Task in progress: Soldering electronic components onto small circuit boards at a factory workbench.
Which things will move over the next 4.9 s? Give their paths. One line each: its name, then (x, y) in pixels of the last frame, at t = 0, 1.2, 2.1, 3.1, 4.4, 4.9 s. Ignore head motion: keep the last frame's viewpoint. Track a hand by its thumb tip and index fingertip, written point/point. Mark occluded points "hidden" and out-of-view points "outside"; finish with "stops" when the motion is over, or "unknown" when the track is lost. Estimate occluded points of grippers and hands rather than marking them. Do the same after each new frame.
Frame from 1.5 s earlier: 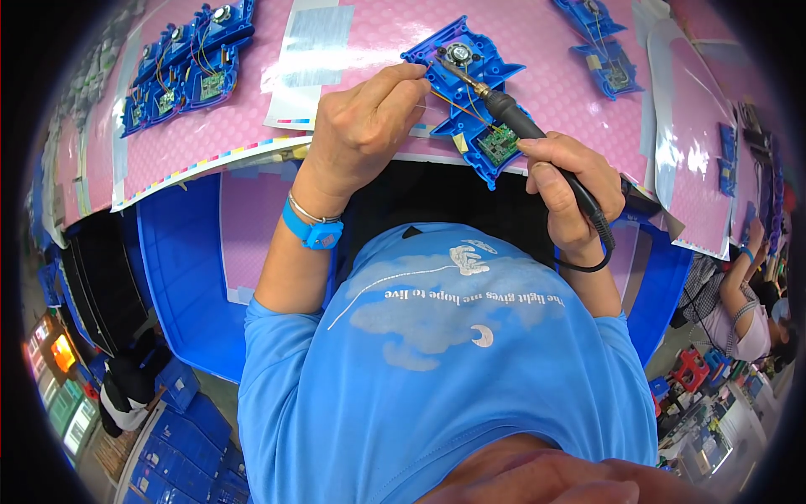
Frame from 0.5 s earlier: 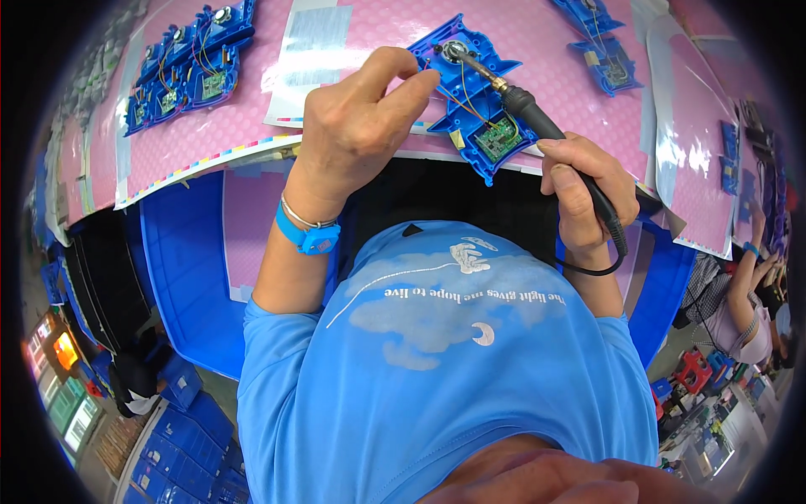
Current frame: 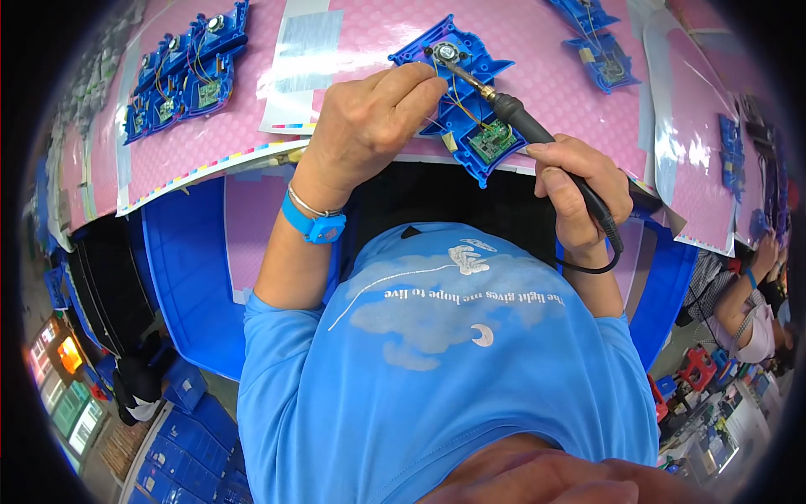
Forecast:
soldering iron: (516, 113) (522, 112) (573, 114) (659, 120) (568, 50) (515, 114)
blue plastic housing with circuit board: (458, 97) (458, 97) (275, 48) (203, 65) stops
blue plastic housing with circuit board: (596, 42) (596, 42) (596, 42) (573, 45) (466, 91) (466, 91)
thin solder wire: hidden (427, 124) hidden hidden (394, 75) (409, 78)
left hand: (429, 101)/(438, 84) (434, 100)/(440, 86) (240, 56)/(255, 43) (533, 56)/(561, 46) (384, 95)/(377, 97) (395, 96)/(388, 101)
right hand: (551, 174)/(534, 146) (557, 177)/(544, 146) (603, 176)/(593, 143) (638, 148)/(646, 124) (565, 132)/(560, 98) (550, 190)/(536, 154)

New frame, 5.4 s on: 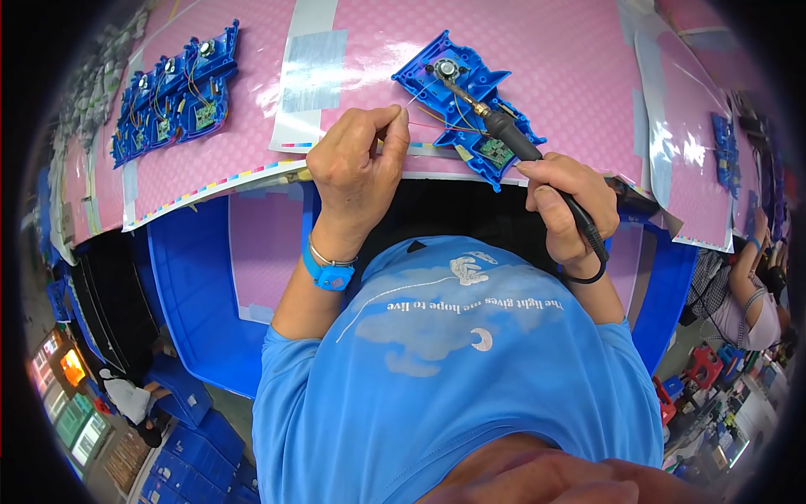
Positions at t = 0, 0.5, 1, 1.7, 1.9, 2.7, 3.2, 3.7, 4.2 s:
soldering iron: (506, 130) (503, 124) (493, 120) (493, 120) (491, 122) (497, 119) (503, 119) (512, 124) (524, 123)
thin solder wire: (414, 97) hidden hidden (414, 152) (418, 150) (422, 141) (420, 139) (416, 129) (435, 156)
left hand: (402, 115)/(395, 118) (388, 114)/(381, 118) (390, 113)/(387, 116) (405, 134)/(410, 124) (407, 127)/(413, 113) (410, 107)/(417, 96) (411, 106)/(417, 96) (411, 106)/(417, 93) (416, 131)/(438, 115)
right hand: (542, 190)/(526, 161) (547, 186)/(527, 156) (537, 174)/(516, 146) (539, 174)/(519, 145) (536, 173)/(517, 145) (540, 175)/(524, 153) (548, 177)/(530, 151) (555, 183)/(537, 158) (564, 186)/(550, 160)

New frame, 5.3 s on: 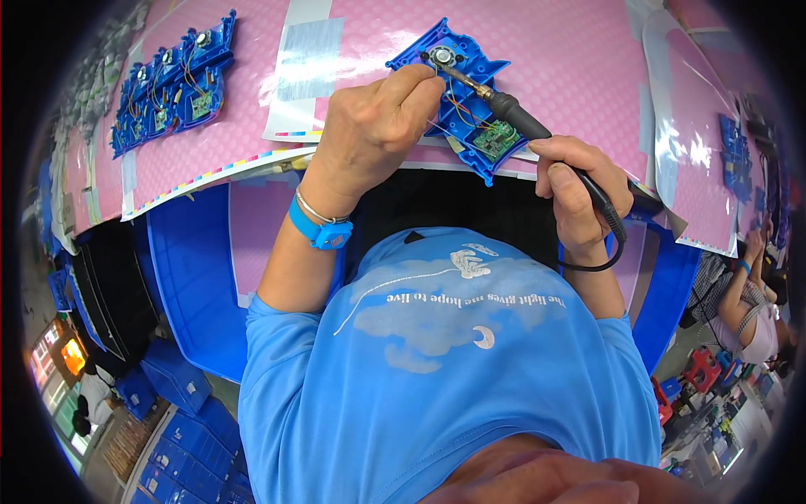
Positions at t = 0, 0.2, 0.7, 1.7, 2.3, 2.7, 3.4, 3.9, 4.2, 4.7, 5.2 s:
soldering iron: (511, 111) (519, 115) (524, 114) (574, 116) (522, 44) (467, 19) (417, 26) (459, 52) (413, 37) (543, 91) (593, 81)
blue plastic housing with circuit board: (460, 98) (460, 98) (460, 98) (257, 55) (217, 60) stops
blue plastic housing with circuit board: (732, 157) (732, 157) (732, 157) (732, 157) (732, 157) (732, 157) (694, 127) (575, 90) (498, 92) (507, 85) (503, 87)
blue plastic housing with circuit board: hidden hidden hidden hidden hidden (753, 176) (723, 130) (627, 99) (564, 84) (567, 71) (567, 71)
blue plastic housing with circuit board: hidden hidden hidden hidden hidden (761, 190) (737, 136) (673, 95) (628, 84) (615, 69) (615, 69)
thin solder wire: (436, 126) (435, 124) (434, 124) hidden hidden hidden hidden hidden hidden (488, 154) (459, 114)
left hand: (433, 100)/(436, 85) (432, 98)/(434, 85) (432, 101)/(438, 87) (227, 65)/(239, 50) (456, 148)/(453, 125) (464, 94)/(461, 88) (413, 72)/(412, 66) (451, 113)/(450, 102) (418, 108)/(417, 100) (499, 193)/(507, 144) (461, 94)/(488, 85)
right hand: (557, 173)/(538, 140) (563, 179)/(546, 153) (568, 181)/(554, 153) (615, 182)/(599, 147) (497, 138)/(518, 85) (706, 97)/(719, 72) (720, 122)/(725, 124) (626, 63)/(638, 69) (531, 66)/(538, 33) (520, 171)/(533, 158) (555, 132)/(568, 123)

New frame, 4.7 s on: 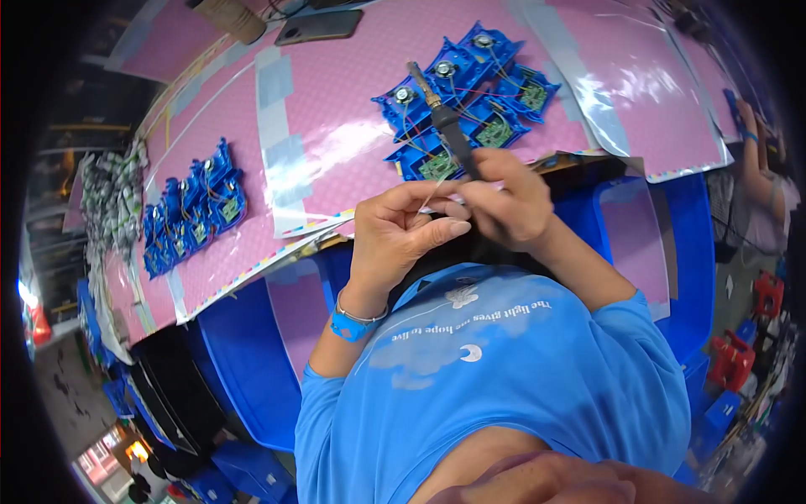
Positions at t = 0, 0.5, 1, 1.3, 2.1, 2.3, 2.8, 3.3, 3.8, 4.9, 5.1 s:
soldering iron: (448, 126) (496, 91) (467, 108) (459, 105) (467, 111) (451, 139) (446, 157) (445, 158) (446, 154) (445, 142) (445, 145)
blue plastic housing with circuit board: (421, 136) (428, 136) (417, 154) stops
thin solder wire: (433, 193) (410, 171) (396, 185) (404, 179) (366, 160) (366, 157) hidden hidden hidden (378, 179) (388, 176)
left hand: (454, 219)/(445, 179) (406, 155)/(421, 139) (390, 176)/(384, 149) (394, 164)/(390, 137) (358, 188)/(357, 170) (360, 164)/(353, 150) (369, 160)/(353, 147) (370, 157)/(354, 145) (363, 159)/(348, 147) (375, 172)/(375, 157) (377, 171)/(377, 159)
right hand: (465, 194)/(460, 180) (490, 149)/(491, 137) (467, 219)/(466, 171) (456, 223)/(459, 168) (507, 169)/(492, 145) (499, 186)/(482, 161) (492, 193)/(476, 175) (492, 189)/(475, 173) (497, 182)/(481, 158) stops

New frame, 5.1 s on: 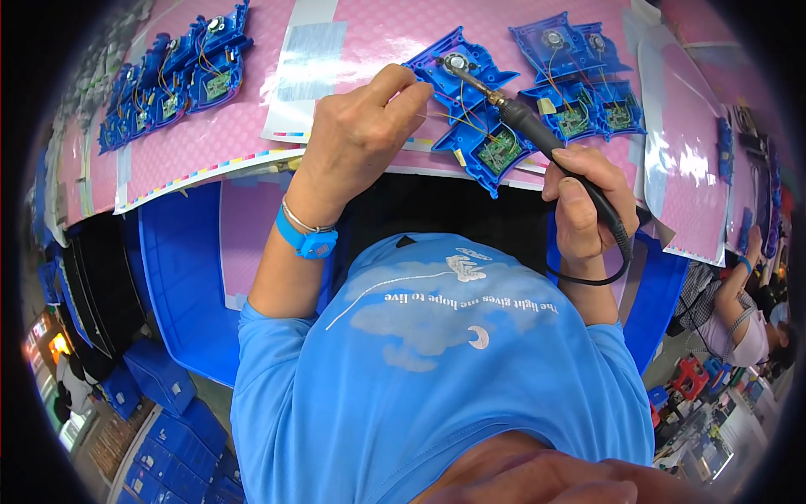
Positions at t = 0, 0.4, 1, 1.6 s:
soldering iron: (521, 118) (523, 116) (503, 115) (511, 115)
right hand: (561, 183)/(559, 155) (564, 181)/(560, 152) (545, 167)/(536, 135) (551, 177)/(548, 142)

